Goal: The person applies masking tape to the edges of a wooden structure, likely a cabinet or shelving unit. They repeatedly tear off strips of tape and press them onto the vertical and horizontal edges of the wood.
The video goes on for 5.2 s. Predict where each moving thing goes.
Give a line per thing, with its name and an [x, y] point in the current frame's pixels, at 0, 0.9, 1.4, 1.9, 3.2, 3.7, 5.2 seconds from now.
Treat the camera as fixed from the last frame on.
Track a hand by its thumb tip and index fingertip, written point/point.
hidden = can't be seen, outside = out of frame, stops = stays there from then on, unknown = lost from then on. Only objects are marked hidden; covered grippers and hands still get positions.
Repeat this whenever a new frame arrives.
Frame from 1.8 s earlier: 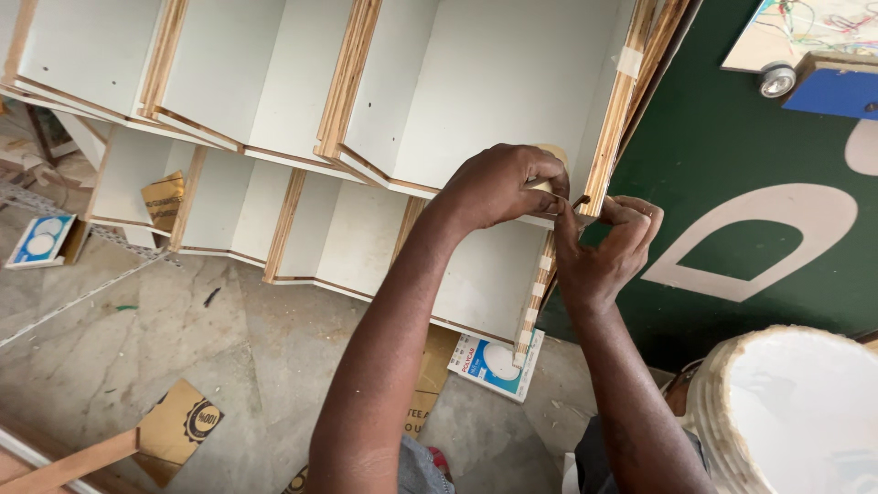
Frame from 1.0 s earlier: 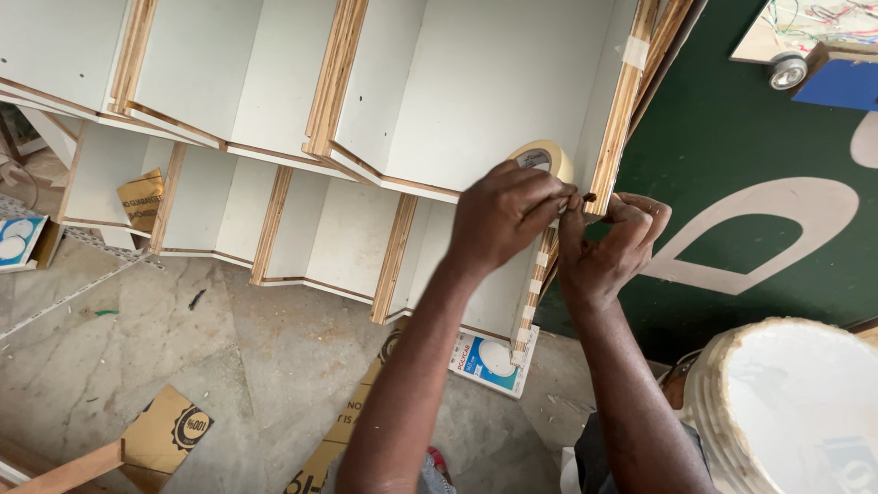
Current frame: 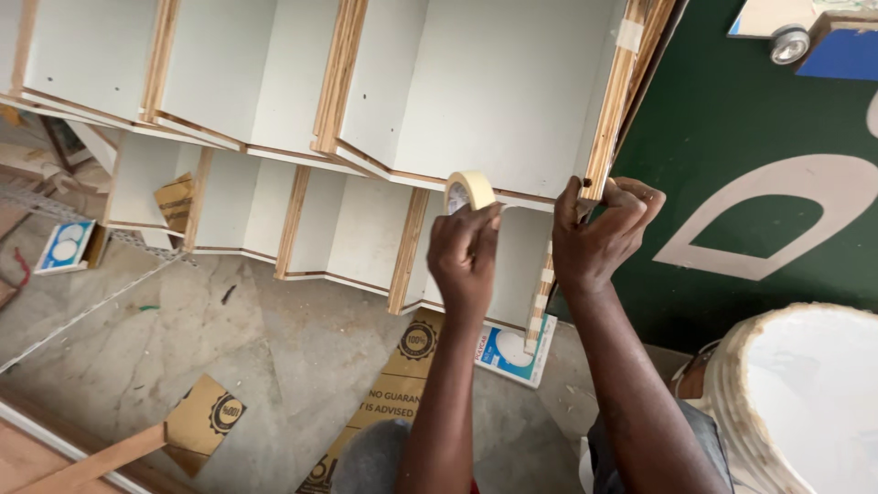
roll of masking tape: [468, 200] [479, 243] [497, 258] [517, 283] [545, 312] [563, 313] [538, 248]
left hand: [495, 217]/[496, 209] [491, 259]/[491, 245] [502, 264]/[502, 249] [517, 282]/[518, 262] [558, 307]/[557, 277] [573, 317]/[539, 260] [567, 245]/[560, 236]
right hand: [576, 177]/[608, 190] [590, 200]/[605, 191] [569, 208]/[605, 184] [596, 241]/[593, 201] [559, 297]/[565, 288] [576, 279]/[581, 280] [576, 201]/[579, 205]

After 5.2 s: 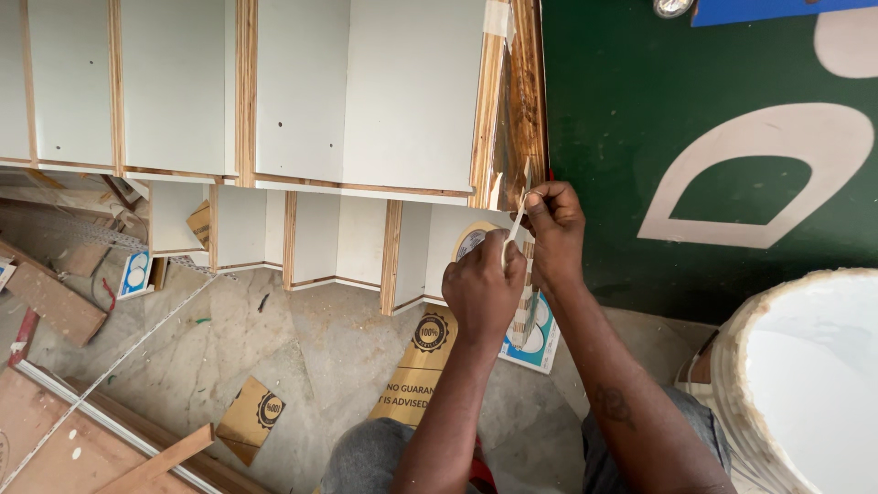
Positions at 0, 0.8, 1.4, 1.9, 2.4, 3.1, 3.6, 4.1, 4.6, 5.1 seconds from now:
roll of masking tape: [481, 251] [478, 251] [459, 240] [450, 241] [452, 241] [456, 242] [447, 279] [438, 318] [437, 318] [466, 324]
left hand: [512, 244]/[504, 236] [502, 236]/[499, 236] [489, 219]/[481, 221] [487, 219]/[475, 212] [487, 222]/[479, 215] [491, 223]/[490, 236] [478, 262]/[472, 263] [457, 306]/[448, 305] [458, 304]/[448, 302] [466, 307]/[459, 289]
right hand: [529, 193]/[533, 197] [527, 191]/[531, 194] [528, 209]/[526, 201] [514, 210]/[528, 203] [508, 211]/[527, 200] [504, 210]/[525, 203] [501, 211]/[535, 202] [510, 215]/[529, 199] [499, 203]/[531, 199] [514, 273]/[510, 262]

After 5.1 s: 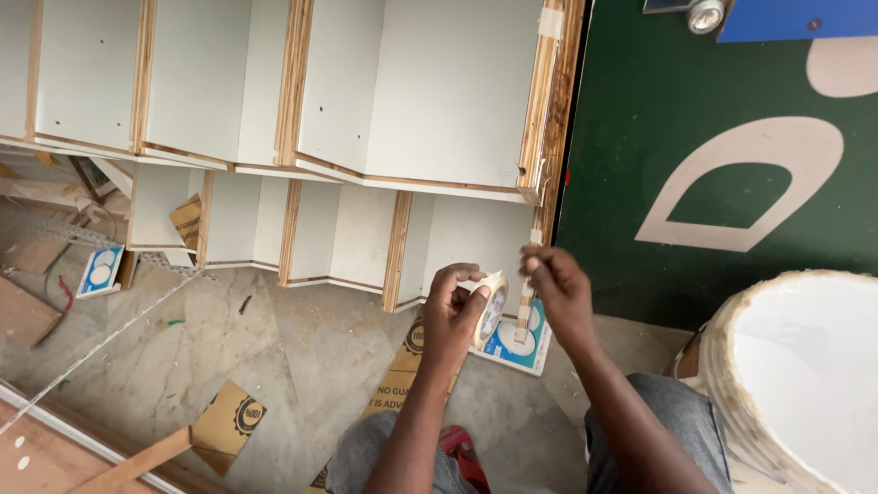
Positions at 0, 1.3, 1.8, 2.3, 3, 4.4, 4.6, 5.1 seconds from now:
roll of masking tape: [484, 307] [513, 289] [507, 286] [508, 272] [492, 231] [487, 227] [490, 224] [466, 224]
left hand: [486, 291]/[479, 274] [530, 299]/[502, 261] [528, 299]/[496, 254] [547, 289]/[519, 225] [537, 219]/[528, 208] [530, 211]/[520, 203] [529, 211]/[522, 204] [517, 206]/[509, 200]
right hand: [530, 262]/[525, 253] [564, 224]/[561, 182] [547, 250]/[539, 226] [540, 255]/[540, 249] [559, 190]/[560, 190] [542, 175]/[556, 169] [539, 182]/[551, 176] [548, 200]/[556, 188]

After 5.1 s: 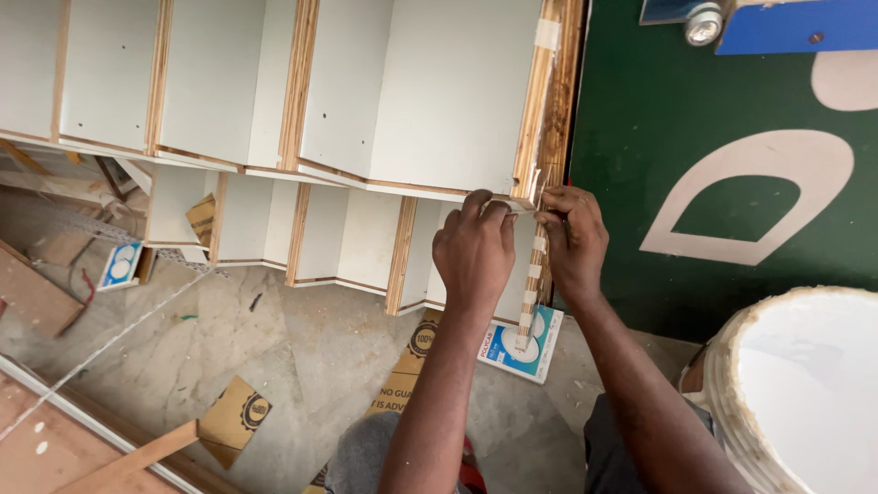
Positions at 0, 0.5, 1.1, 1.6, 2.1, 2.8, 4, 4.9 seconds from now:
roll of masking tape: [459, 234] [439, 233] [433, 220] [435, 229] [458, 235] [443, 296] [508, 299] [483, 242]
left hand: [509, 217]/[501, 211] [498, 207]/[500, 206] [502, 204]/[501, 202] [510, 202]/[506, 206] [505, 220]/[504, 217] [466, 281]/[462, 273] [527, 303]/[507, 252] [543, 252]/[516, 207]
right hand: [540, 211]/[548, 200] [533, 209]/[548, 209] [534, 207]/[548, 209] [525, 205]/[549, 215] [528, 204]/[546, 212] [523, 207]/[550, 214] [525, 291]/[532, 289] [554, 200]/[559, 201]

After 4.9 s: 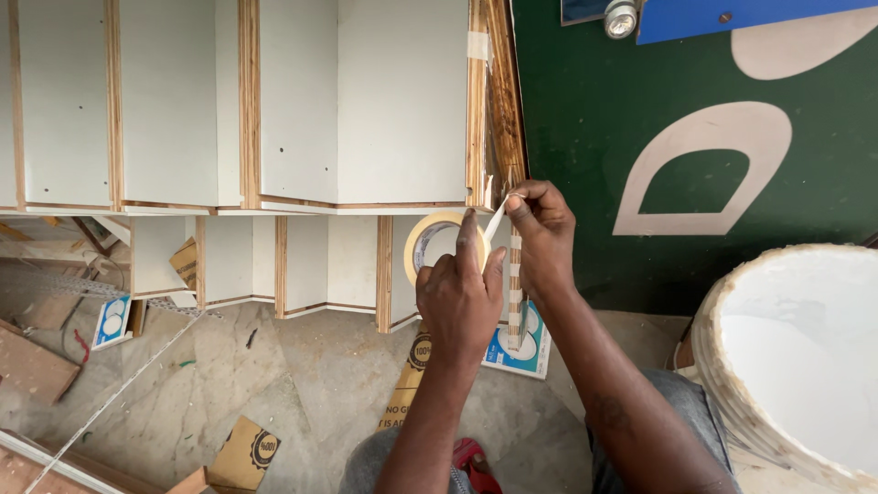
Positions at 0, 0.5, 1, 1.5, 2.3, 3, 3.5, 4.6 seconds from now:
roll of masking tape: [443, 250] [443, 250] [433, 251] [429, 252] [413, 240] [402, 231] [406, 221] [393, 239]
left hand: [502, 251]/[469, 212] [501, 248]/[469, 215] [481, 238]/[471, 220] [474, 234]/[469, 232] [460, 217]/[450, 212] [471, 198]/[469, 189] [479, 197]/[476, 194] [451, 202]/[453, 204]
right hand: [508, 200]/[513, 200] [503, 192]/[506, 193] [498, 193]/[504, 193] [497, 172]/[512, 160] [505, 213]/[511, 208] [503, 201]/[519, 212] [506, 194]/[525, 210] [496, 204]/[517, 214]

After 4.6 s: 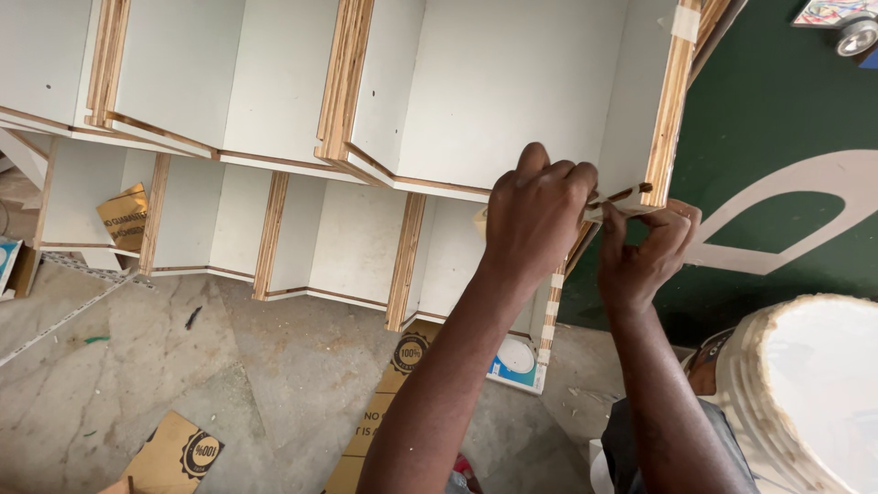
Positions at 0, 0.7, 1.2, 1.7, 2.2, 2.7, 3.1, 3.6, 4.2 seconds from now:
roll of masking tape: [486, 221] [500, 224] [511, 251] [522, 279] [533, 306] [579, 328] [609, 348] [623, 353] [637, 333]
left hand: [572, 190]/[577, 193] [599, 200]/[594, 206] [540, 247]/[529, 248] [559, 308]/[554, 308] [558, 294]/[555, 291] [589, 312]/[590, 301] [616, 349]/[610, 322] [647, 377]/[588, 299] [666, 362]/[656, 300]
right hand: [610, 201]/[640, 216] [621, 196]/[641, 218] [619, 190]/[649, 210] [622, 189]/[655, 209] [618, 210]/[658, 207] [614, 319]/[617, 299] [594, 388]/[605, 339] [617, 404]/[654, 347] [715, 341]/[705, 285]

